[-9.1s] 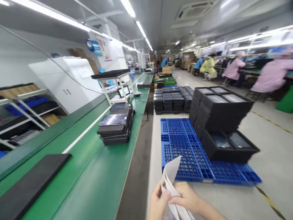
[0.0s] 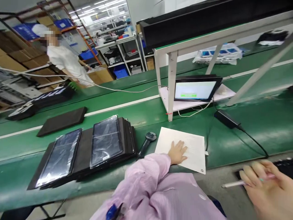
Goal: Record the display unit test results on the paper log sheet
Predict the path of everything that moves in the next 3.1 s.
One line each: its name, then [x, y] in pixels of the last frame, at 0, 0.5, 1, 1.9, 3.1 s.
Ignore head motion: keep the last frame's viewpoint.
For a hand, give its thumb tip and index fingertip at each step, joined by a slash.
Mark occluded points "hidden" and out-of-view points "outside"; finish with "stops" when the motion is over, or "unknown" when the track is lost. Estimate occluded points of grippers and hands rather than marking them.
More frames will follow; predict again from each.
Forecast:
pink pen: [247, 182] [222, 168] [210, 161] [189, 139] [190, 138]
left hand: [186, 159]/[186, 148] [182, 187]/[189, 196] [183, 144]/[188, 146] [179, 147]/[179, 139] [179, 147]/[179, 139]
right hand: [267, 166]/[265, 168] [244, 158]/[229, 162] [225, 151]/[212, 156] [182, 133]/[182, 134] [184, 133]/[183, 135]

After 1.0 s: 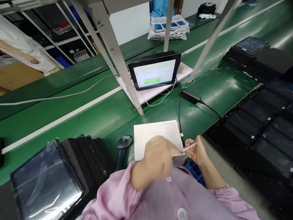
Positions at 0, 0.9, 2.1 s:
pink pen: [189, 147] [165, 131] [166, 129]
left hand: [161, 143]/[167, 143] [159, 141]/[157, 133] [159, 141]/[157, 133]
right hand: [197, 134]/[189, 142] [158, 127]/[158, 128] [160, 126]/[159, 128]

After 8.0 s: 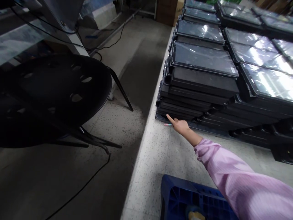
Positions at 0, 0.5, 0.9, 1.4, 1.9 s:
pink pen: [168, 125] [168, 124] [196, 112] [202, 108] [203, 109]
right hand: [175, 123]/[168, 115] [171, 126]/[168, 119] [195, 113]/[196, 107] [199, 111]/[194, 109] [199, 111]/[194, 109]

